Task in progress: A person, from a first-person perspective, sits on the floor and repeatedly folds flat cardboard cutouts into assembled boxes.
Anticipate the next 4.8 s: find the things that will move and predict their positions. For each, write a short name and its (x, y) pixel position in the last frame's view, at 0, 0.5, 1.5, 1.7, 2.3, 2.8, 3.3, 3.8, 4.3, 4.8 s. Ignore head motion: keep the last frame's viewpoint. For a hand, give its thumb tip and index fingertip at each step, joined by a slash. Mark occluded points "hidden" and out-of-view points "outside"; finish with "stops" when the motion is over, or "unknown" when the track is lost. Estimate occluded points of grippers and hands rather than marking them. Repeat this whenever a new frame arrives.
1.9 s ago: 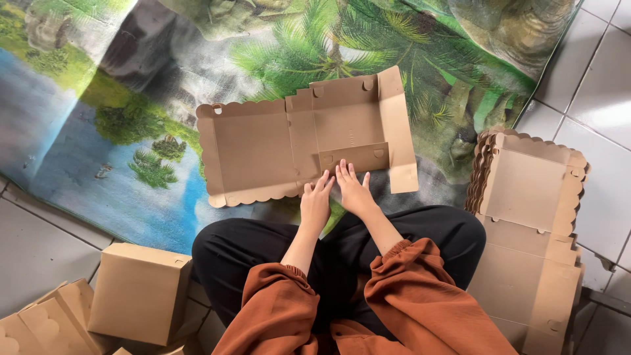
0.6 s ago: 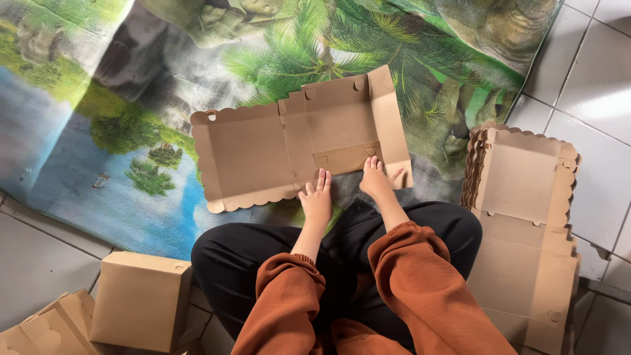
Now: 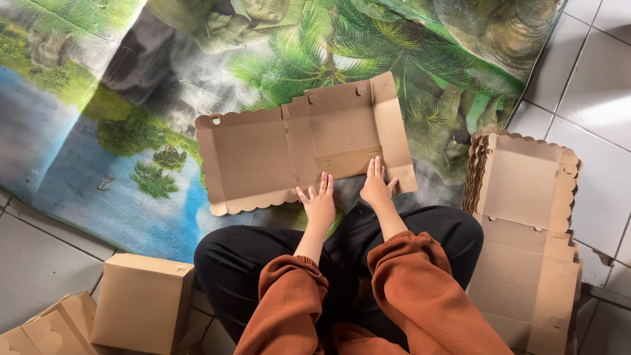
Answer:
brown cardboard box cutout: (305, 148) (304, 148) (303, 146) (303, 146) (313, 143) (319, 145) (317, 144) (317, 143) (318, 142) (335, 138)
left hand: (323, 204)/(329, 178) (324, 203)/(329, 177) (322, 204)/(329, 175) (323, 203)/(329, 174) (298, 192)/(300, 183) (311, 196)/(313, 179) (303, 199)/(304, 174) (310, 199)/(316, 183) (311, 200)/(316, 181) (319, 206)/(332, 182)
right hand: (373, 191)/(373, 161) (371, 187)/(373, 164) (341, 198)/(335, 175) (339, 195)/(334, 174) (355, 190)/(345, 168) (351, 203)/(348, 196) (344, 192)/(323, 173) (338, 200)/(319, 179) (338, 198)/(321, 177) (351, 198)/(343, 173)

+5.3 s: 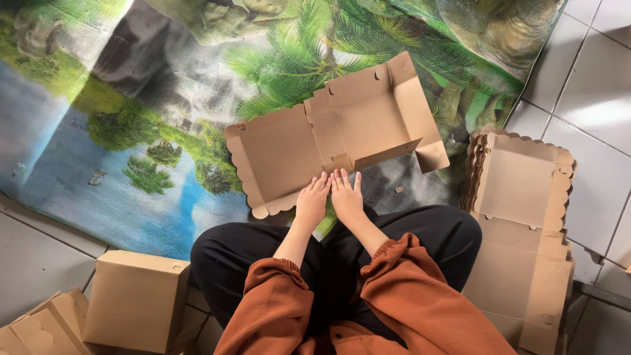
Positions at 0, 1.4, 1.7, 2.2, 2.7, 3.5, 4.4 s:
brown cardboard box cutout: (332, 136) (332, 134) (333, 135) (335, 126) (352, 127) (347, 129) (349, 122)
left hand: (319, 201)/(330, 180) (321, 201)/(329, 182) (319, 198)/(328, 181) (308, 199)/(312, 182) (300, 216)/(297, 208) (293, 234)/(291, 210) (306, 217)/(304, 196)
right hand: (338, 191)/(332, 175) (332, 180)/(336, 156) (338, 191)/(332, 171) (341, 182)/(335, 162) (364, 193)/(367, 164) (331, 226)/(308, 201) (332, 212)/(309, 194)

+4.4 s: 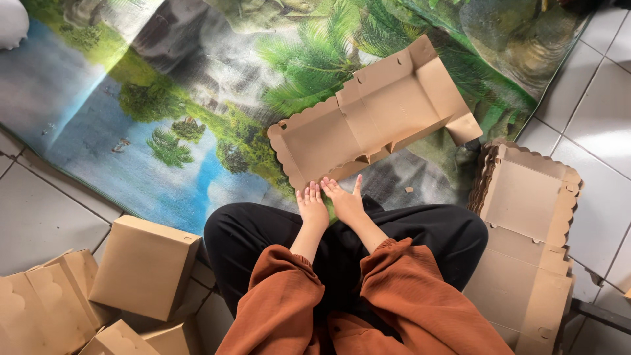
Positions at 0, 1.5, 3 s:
brown cardboard box cutout: (368, 117) (370, 117) (340, 106)
left hand: (316, 206)/(316, 185) (316, 208)/(318, 185) (345, 203)/(351, 190)
right hand: (342, 202)/(322, 182) (358, 184)/(350, 163) (369, 179)/(371, 164)

